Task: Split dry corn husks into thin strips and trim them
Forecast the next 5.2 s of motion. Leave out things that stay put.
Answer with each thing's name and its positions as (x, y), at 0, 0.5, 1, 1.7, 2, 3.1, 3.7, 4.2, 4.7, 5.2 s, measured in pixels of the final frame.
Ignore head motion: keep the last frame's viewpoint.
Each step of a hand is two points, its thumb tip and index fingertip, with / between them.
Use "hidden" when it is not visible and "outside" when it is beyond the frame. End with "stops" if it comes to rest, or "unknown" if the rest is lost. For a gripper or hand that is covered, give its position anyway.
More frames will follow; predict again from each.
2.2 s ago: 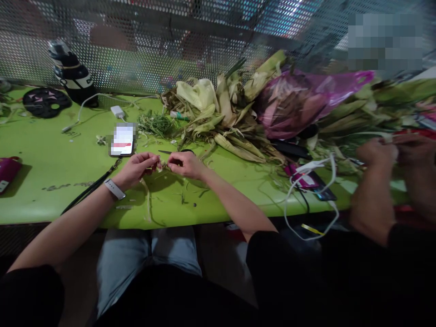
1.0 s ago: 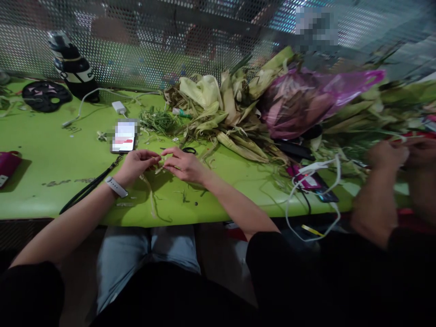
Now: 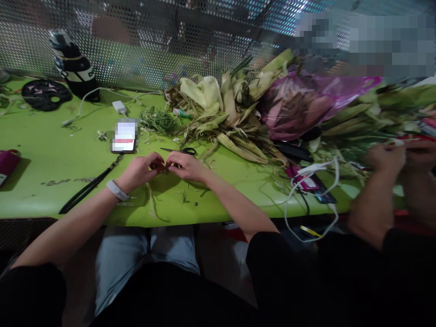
left hand: (163, 170)/(164, 165) (163, 171)/(163, 164) (165, 173)/(160, 163) (162, 165)/(164, 164) (163, 164)/(166, 159) (163, 164)/(161, 164) (163, 162)/(160, 158) (160, 158)/(160, 160) (163, 161)/(162, 162) (163, 163)/(164, 160)
right hand: (167, 168)/(167, 169) (166, 166)/(166, 166) (162, 167)/(164, 167) (163, 160)/(166, 162) (164, 161)/(167, 160) (166, 164)/(166, 162) (169, 161)/(167, 162) (169, 159)/(168, 160) (168, 161)/(167, 163) (168, 162)/(167, 164)

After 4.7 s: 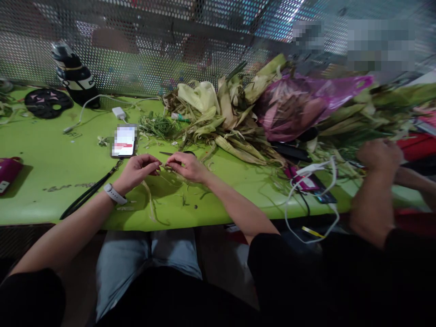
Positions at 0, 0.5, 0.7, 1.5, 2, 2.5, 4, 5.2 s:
left hand: (162, 165)/(162, 166) (163, 167)/(163, 164) (162, 167)/(160, 169) (163, 168)/(163, 157) (162, 170)/(161, 156) (161, 170)/(162, 158) (162, 169)/(162, 169) (162, 168)/(162, 165)

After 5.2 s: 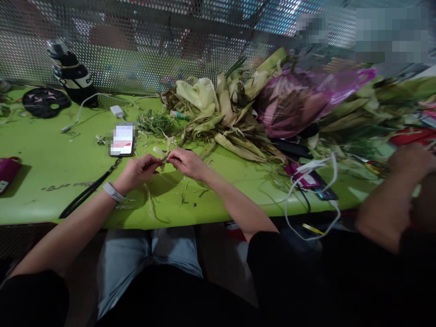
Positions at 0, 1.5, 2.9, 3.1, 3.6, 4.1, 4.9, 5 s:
right hand: (167, 161)/(167, 163) (168, 168)/(166, 168) (171, 171)/(170, 167) (170, 171)/(171, 168) (169, 168)/(170, 167) (167, 165)/(168, 164) (167, 160)/(168, 162) (168, 159)/(169, 161)

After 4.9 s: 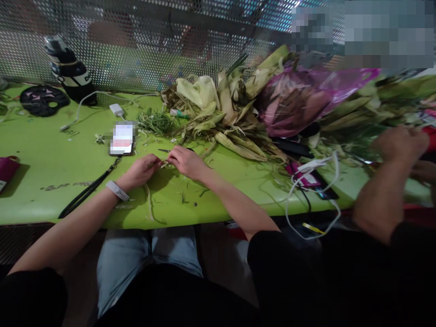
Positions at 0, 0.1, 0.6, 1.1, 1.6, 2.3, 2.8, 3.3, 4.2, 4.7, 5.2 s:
small pale corn husk piece: (164, 163) (164, 163) (166, 161) (167, 164) (167, 162) (165, 165) (163, 165) (165, 165) (168, 175) (169, 168) (164, 163)
left hand: (161, 164)/(160, 168) (161, 163)/(159, 168) (159, 163)/(158, 168) (164, 164)/(165, 164) (165, 164)/(166, 163) (162, 168)/(162, 168) (161, 167)/(161, 167) (161, 164)/(159, 168) (159, 165)/(159, 170) (158, 158)/(160, 152) (163, 166)/(161, 160)
right hand: (167, 159)/(168, 161) (168, 158)/(169, 161) (170, 156)/(172, 159) (166, 159)/(169, 161) (165, 158)/(168, 161) (163, 161)/(167, 164) (163, 164)/(166, 166) (166, 159)/(170, 160) (164, 160)/(168, 163) (169, 149)/(175, 155) (174, 146)/(175, 147)

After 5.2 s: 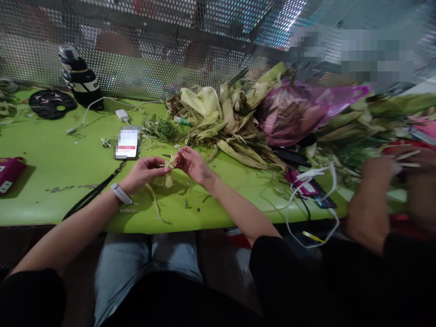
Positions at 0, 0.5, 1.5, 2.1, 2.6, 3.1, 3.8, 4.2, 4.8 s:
small pale corn husk piece: (170, 168) (168, 172) (154, 151) (147, 144) (152, 144) (155, 149) stops
black-handled scissors: hidden hidden (179, 157) (181, 147) (177, 157) stops
left hand: (169, 171)/(167, 165) (170, 171)/(167, 160) (152, 153)/(150, 149) (144, 147)/(141, 143) (145, 147)/(143, 141) (150, 151)/(150, 145) stops
right hand: (180, 151)/(181, 153) (168, 162)/(172, 163) (190, 163)/(189, 158) (187, 147)/(186, 157) (176, 166)/(179, 165) (175, 167)/(180, 163) stops

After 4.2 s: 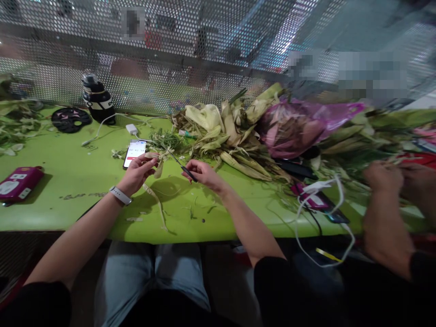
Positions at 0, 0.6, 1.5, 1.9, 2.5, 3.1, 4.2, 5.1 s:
small pale corn husk piece: (161, 161) (160, 160) (164, 161) (151, 160) (151, 154) (160, 159) (164, 169) (163, 165)
black-handled scissors: (183, 167) (183, 166) (188, 157) (184, 168) (175, 177) (182, 182) stops
left hand: (157, 161)/(158, 156) (156, 160)/(157, 155) (158, 162)/(158, 151) (151, 156)/(151, 149) (152, 157)/(147, 154) (158, 165)/(160, 158) (161, 172)/(163, 166) (161, 171)/(162, 164)
right hand: (181, 175)/(186, 173) (179, 175)/(187, 173) (189, 164)/(191, 169) (190, 173)/(184, 179) (178, 186)/(179, 187) (187, 189)/(188, 189) (186, 190)/(188, 187) (187, 189)/(192, 186)

